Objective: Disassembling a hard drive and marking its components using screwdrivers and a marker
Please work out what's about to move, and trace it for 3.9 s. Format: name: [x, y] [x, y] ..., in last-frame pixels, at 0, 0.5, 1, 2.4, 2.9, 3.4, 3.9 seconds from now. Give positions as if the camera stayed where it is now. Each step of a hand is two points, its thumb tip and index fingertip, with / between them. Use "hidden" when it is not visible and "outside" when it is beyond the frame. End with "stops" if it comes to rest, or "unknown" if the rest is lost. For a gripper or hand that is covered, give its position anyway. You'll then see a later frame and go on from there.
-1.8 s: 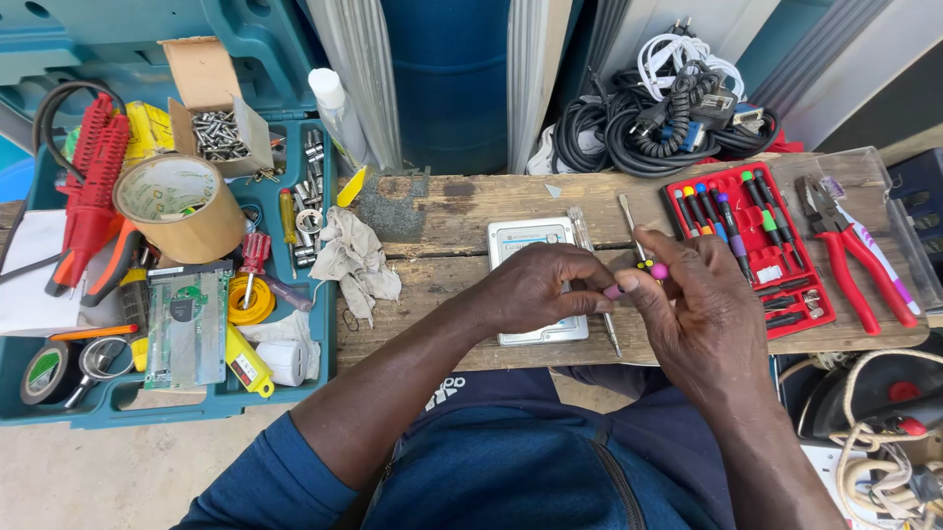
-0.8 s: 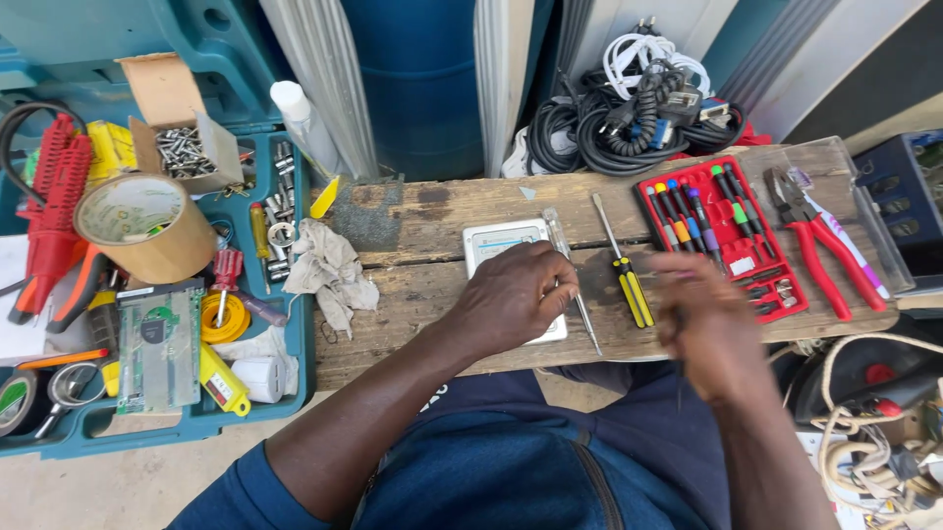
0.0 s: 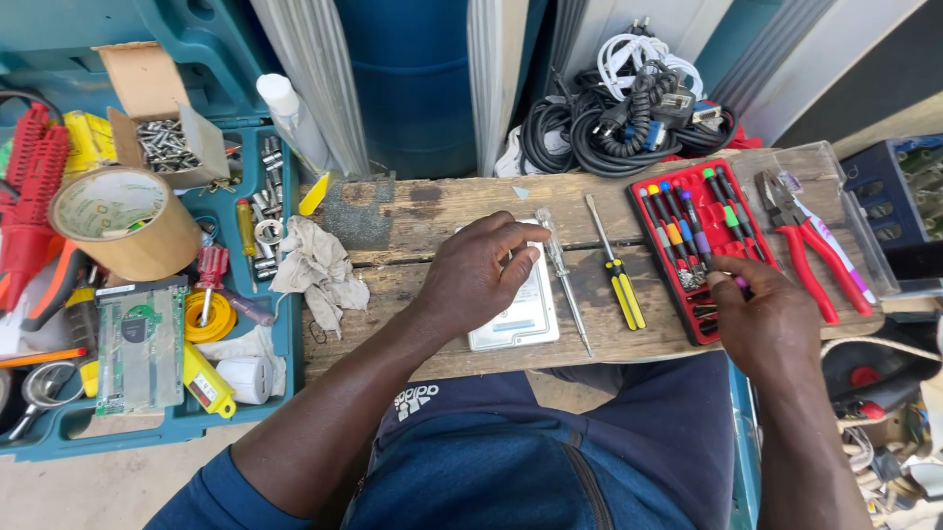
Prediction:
pink and black precision screwdriver: [744, 290] [634, 248] [553, 204] [553, 192] [577, 195] [573, 188] [568, 214]
left hand: [531, 252]/[546, 236] [500, 235]/[518, 224] [542, 215]/[558, 207] [559, 221]/[529, 221] [569, 225]/[546, 219] [559, 223]/[554, 212] [523, 218]/[543, 219]
right hand: [716, 279]/[712, 263] [650, 203]/[647, 188] [555, 173]/[557, 168] [543, 195]/[555, 183] [538, 197]/[557, 182] [556, 193]/[573, 122] [582, 166]/[612, 127]

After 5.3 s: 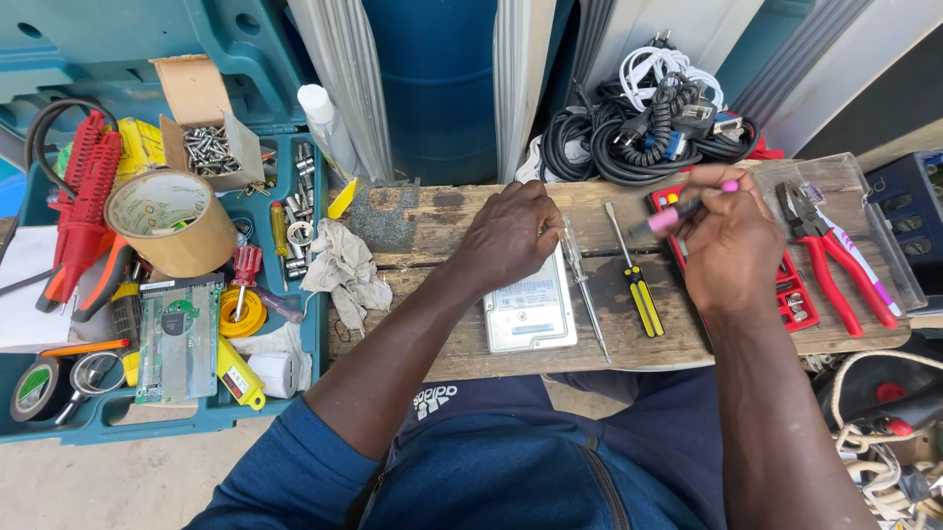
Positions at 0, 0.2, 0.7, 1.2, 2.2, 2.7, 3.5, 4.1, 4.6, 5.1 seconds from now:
pink and black precision screwdriver: [670, 216] [628, 265] [644, 331] [758, 301] [571, 321] [555, 330] [571, 322] [584, 327] [572, 320] [572, 329]
left hand: [559, 232]/[553, 235] [593, 234]/[586, 234] [622, 252]/[615, 249] [538, 197]/[557, 188] [541, 321]/[547, 324] [541, 337]/[535, 343] [555, 338]/[564, 340] [571, 346]/[541, 332] [564, 348]/[545, 331] [560, 355]/[550, 341]
right hand: [710, 197]/[696, 180] [659, 239]/[643, 239] [628, 251]/[618, 262] [728, 289]/[724, 294] [577, 294]/[576, 290] [558, 310]/[556, 305] [543, 315]/[554, 300] [541, 335]/[563, 325] [548, 335]/[561, 311] [549, 334]/[550, 301]

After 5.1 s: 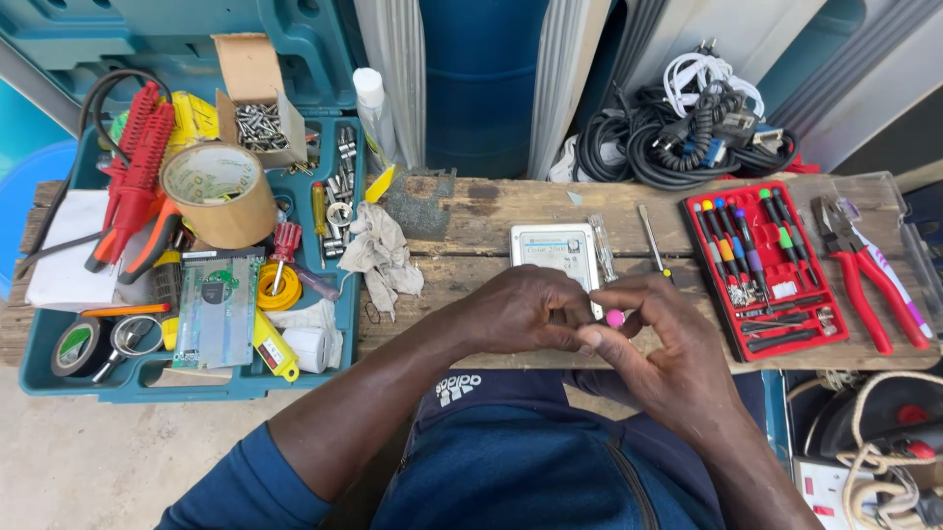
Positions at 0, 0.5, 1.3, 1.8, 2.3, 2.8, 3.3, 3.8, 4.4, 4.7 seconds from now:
pink and black precision screwdriver: [609, 319] [599, 325] [601, 324] [642, 317] [667, 315] [652, 322] [637, 329] [828, 307] [800, 302] [609, 261]
left hand: [592, 345]/[583, 332] [565, 353]/[574, 331] [576, 343]/[563, 327] [574, 344]/[559, 327] [570, 345]/[558, 337] [599, 334]/[587, 327] [606, 340]/[590, 335] [593, 358]/[583, 353] [597, 358]/[590, 352] [567, 281]/[590, 273]
right hand: [586, 323]/[588, 291] [598, 331]/[600, 271] [613, 325]/[617, 279] [684, 315]/[698, 280] [710, 307]/[723, 274] [608, 320]/[588, 324] [609, 324]/[600, 332] [793, 285]/[790, 315] [787, 272]/[773, 263] [610, 214]/[602, 225]

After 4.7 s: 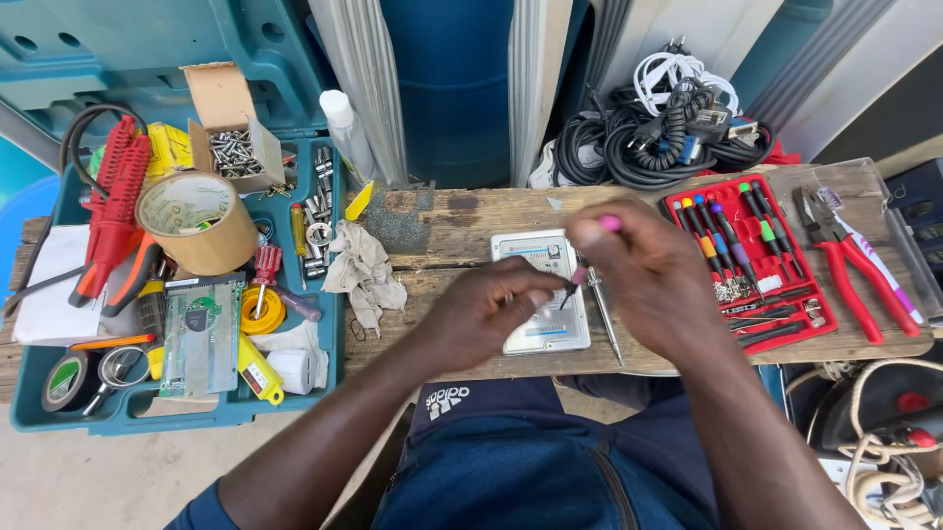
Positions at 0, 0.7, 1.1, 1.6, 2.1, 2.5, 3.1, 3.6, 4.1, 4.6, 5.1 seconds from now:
pink and black precision screwdriver: [581, 272] [517, 263] [521, 261] [514, 272] [511, 277] [512, 282] [521, 268] [534, 268] [525, 274] [531, 262] [527, 272]
left hand: [543, 294]/[567, 284] [509, 291]/[520, 288] [510, 291]/[521, 290] [505, 294]/[516, 295] [524, 303]/[505, 296] [521, 308]/[512, 302] [525, 299]/[508, 294] [530, 301]/[503, 296] [532, 303]/[517, 287] [542, 295]/[512, 282] [525, 303]/[502, 292]
right hand: [577, 226]/[572, 237] [488, 260]/[495, 262] [493, 260]/[499, 259] [487, 276]/[492, 269] [489, 287]/[488, 267] [502, 288]/[498, 279] [510, 276]/[498, 248] [514, 274]/[505, 232] [498, 281]/[499, 267] [502, 276]/[524, 255] [508, 277]/[495, 241]

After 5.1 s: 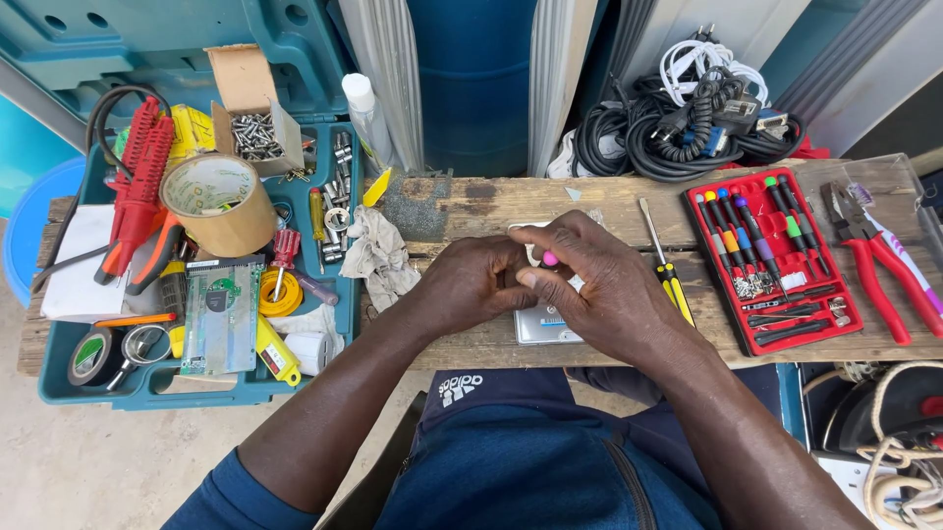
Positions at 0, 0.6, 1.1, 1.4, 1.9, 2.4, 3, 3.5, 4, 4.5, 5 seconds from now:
pink and black precision screwdriver: [547, 262] [574, 257] [625, 347] [621, 336] [805, 284] [747, 234] [520, 209] [515, 211] [523, 186] [523, 195] [521, 197]
left hand: [543, 294]/[519, 282] [527, 293]/[513, 290] [557, 280]/[552, 275] [572, 281]/[558, 266] [542, 266]/[536, 266] [491, 235]/[503, 226] [519, 216]/[525, 211] [515, 216]/[525, 208] [525, 213]/[517, 210] [531, 223]/[519, 228] [528, 219]/[509, 227]
right hand: [527, 267]/[514, 230] [597, 235]/[611, 188] [579, 271]/[559, 274] [582, 273]/[575, 283] [771, 273]/[767, 280] [734, 236]/[708, 219] [508, 178]/[506, 178] [497, 183]/[500, 179] [499, 192]/[505, 183] [517, 201]/[509, 185] [522, 196]/[516, 192]

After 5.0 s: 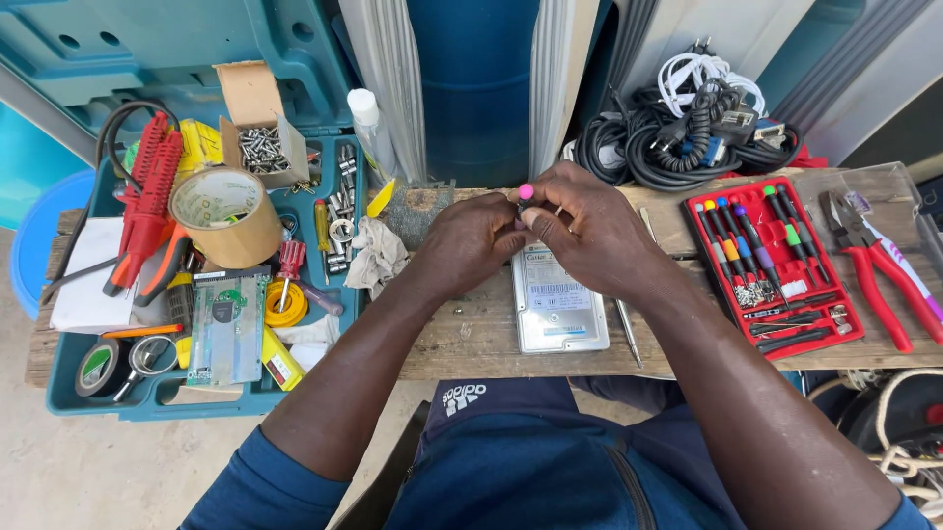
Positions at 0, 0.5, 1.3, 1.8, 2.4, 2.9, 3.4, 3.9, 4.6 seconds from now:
pink and black precision screwdriver: [523, 208] [534, 205] [541, 207] [639, 202] [631, 300] [805, 287] [747, 251] [594, 300] [581, 301]
left hand: [530, 229]/[511, 236] [530, 240]/[517, 237] [514, 245]/[513, 241] [528, 233]/[522, 234] [569, 251]/[559, 238] [560, 270]/[570, 263] [536, 263]/[552, 262] [551, 280]/[556, 285] [560, 306]/[566, 309]
right hand: [524, 206]/[518, 203] [527, 210]/[520, 168] [520, 221]/[518, 160] [657, 147]/[649, 106] [573, 241]/[567, 245] [768, 281]/[770, 300] [729, 251]/[704, 247] [594, 276]/[588, 276] [578, 273]/[576, 278]

